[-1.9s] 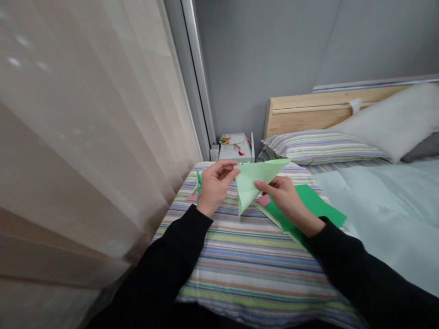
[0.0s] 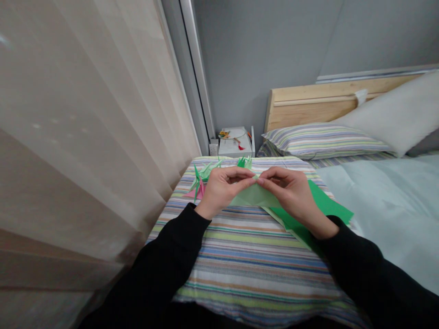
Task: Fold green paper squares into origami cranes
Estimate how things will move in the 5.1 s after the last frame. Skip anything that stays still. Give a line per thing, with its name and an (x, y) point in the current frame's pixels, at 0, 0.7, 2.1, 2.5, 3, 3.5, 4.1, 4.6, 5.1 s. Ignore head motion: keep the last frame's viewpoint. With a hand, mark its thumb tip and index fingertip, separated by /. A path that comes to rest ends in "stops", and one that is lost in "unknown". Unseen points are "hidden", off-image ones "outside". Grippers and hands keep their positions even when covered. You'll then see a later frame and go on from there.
light green folded origami paper: (254, 195) (256, 201) (264, 208) (263, 208) (256, 206) (253, 205) hidden hidden (254, 189)
left hand: (257, 181)/(255, 177) (257, 182)/(254, 178) (264, 191)/(258, 185) (262, 190)/(257, 185) (258, 187)/(255, 182) (258, 186)/(255, 182) (255, 183)/(260, 184) (256, 185)/(261, 184) (255, 181)/(255, 184)
right hand: (256, 180)/(260, 185) (256, 180)/(258, 187) (259, 187)/(264, 195) (258, 187)/(263, 195) (256, 188)/(259, 198) (255, 188)/(259, 198) (263, 184)/(256, 186) stops

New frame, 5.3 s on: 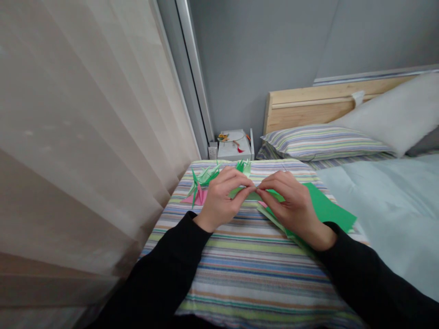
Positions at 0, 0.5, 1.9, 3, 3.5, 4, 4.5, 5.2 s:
light green folded origami paper: (252, 195) (252, 195) (251, 186) (261, 230) (260, 237) (260, 237) (257, 224) (252, 198)
left hand: (255, 187)/(255, 190) (254, 186)/(258, 186) (238, 173)/(245, 169) (263, 193)/(254, 195) (259, 187)/(253, 195) (256, 183)/(247, 190) (255, 183)/(249, 190) (251, 161)/(243, 170)
right hand: (259, 189)/(258, 195) (258, 189)/(259, 196) (264, 184)/(268, 190) (251, 198)/(262, 206) (246, 207)/(260, 211) (245, 206)/(258, 211) (243, 198)/(251, 206) (240, 175)/(247, 185)

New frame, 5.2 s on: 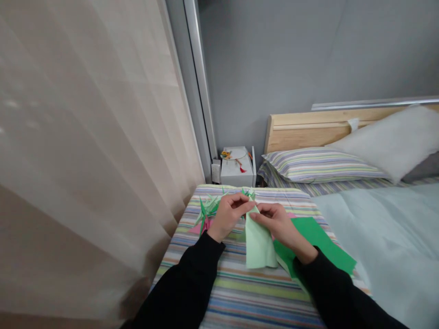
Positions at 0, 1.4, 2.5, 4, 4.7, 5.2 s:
light green folded origami paper: (259, 240) (257, 240) (258, 228) (263, 250) (240, 218) (254, 214)
left hand: (258, 203)/(250, 209) (258, 204)/(252, 212) (257, 206)/(256, 199) (258, 205)/(254, 214) (227, 187)/(227, 190) (251, 206)/(252, 208)
right hand: (248, 216)/(253, 223) (251, 211)/(251, 215) (259, 204)/(261, 210) (251, 212)/(261, 225) (250, 218)/(264, 230) (257, 208)/(261, 213)

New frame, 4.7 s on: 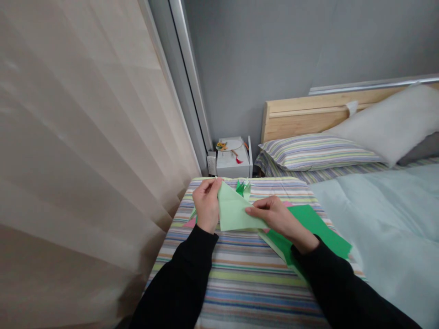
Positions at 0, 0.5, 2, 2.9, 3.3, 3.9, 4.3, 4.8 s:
light green folded origami paper: (235, 210) (249, 205) (252, 201) (257, 203) (258, 204) (249, 197) (247, 194) (243, 199)
left hand: (220, 179)/(221, 182) (246, 197)/(248, 199) (253, 195)/(248, 189) (257, 200)/(251, 178) (257, 201)/(253, 180) (241, 187)/(229, 173) (233, 183)/(220, 173) (247, 193)/(229, 175)
right hand: (245, 209)/(260, 220) (253, 199)/(256, 204) (261, 188)/(266, 199) (263, 187)/(266, 190) (263, 188)/(267, 192) (263, 188)/(270, 180) (264, 189)/(276, 178) (261, 195)/(275, 185)

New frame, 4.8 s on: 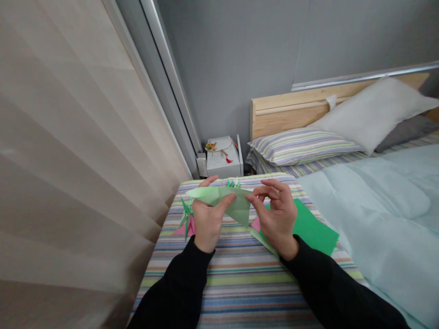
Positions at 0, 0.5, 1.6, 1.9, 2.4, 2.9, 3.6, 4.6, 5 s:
light green folded origami paper: (232, 201) (232, 204) (226, 215) (230, 205) (229, 202) (227, 209) (238, 232) (247, 200) (246, 210)
left hand: (235, 194)/(216, 177) (238, 197)/(222, 179) (202, 180)/(192, 178) (205, 183)/(185, 174) (215, 186)/(191, 171) (216, 188)/(191, 178) (243, 199)/(231, 188) (217, 191)/(206, 177) (235, 201)/(245, 195)
right hand: (249, 195)/(262, 183) (241, 199)/(250, 183) (235, 206)/(245, 192) (240, 199)/(252, 188) (240, 197)/(253, 188) (237, 202)/(249, 192) (244, 195)/(244, 197) (247, 195)/(254, 184) (242, 198)/(251, 191)

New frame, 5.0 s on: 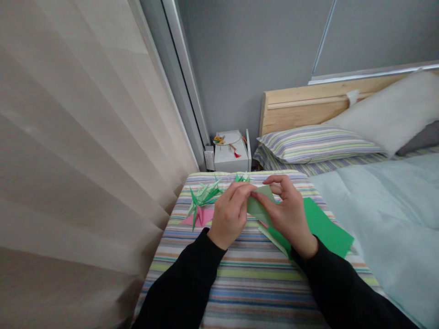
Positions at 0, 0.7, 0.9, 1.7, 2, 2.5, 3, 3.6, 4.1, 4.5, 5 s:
light green folded origami paper: (259, 205) (255, 204) (255, 204) (256, 204) (255, 209) (263, 182) (253, 184) (249, 181) (246, 192) (246, 197) (247, 191)
left hand: (247, 195)/(258, 189) (245, 190)/(251, 184) (247, 190)/(253, 184) (249, 191)/(257, 185) (251, 191)/(255, 189) (247, 187)/(223, 168) (245, 187)/(237, 191) (264, 204)/(263, 183) (252, 192)/(245, 170) (234, 182)/(229, 169) (251, 191)/(246, 186)
right hand: (255, 192)/(264, 186) (260, 188)/(256, 187) (260, 189)/(255, 187) (261, 188)/(259, 186) (258, 190)/(258, 190) (275, 181)/(278, 189) (277, 179)/(282, 187) (269, 183)/(275, 192) (263, 186)/(269, 196) stops

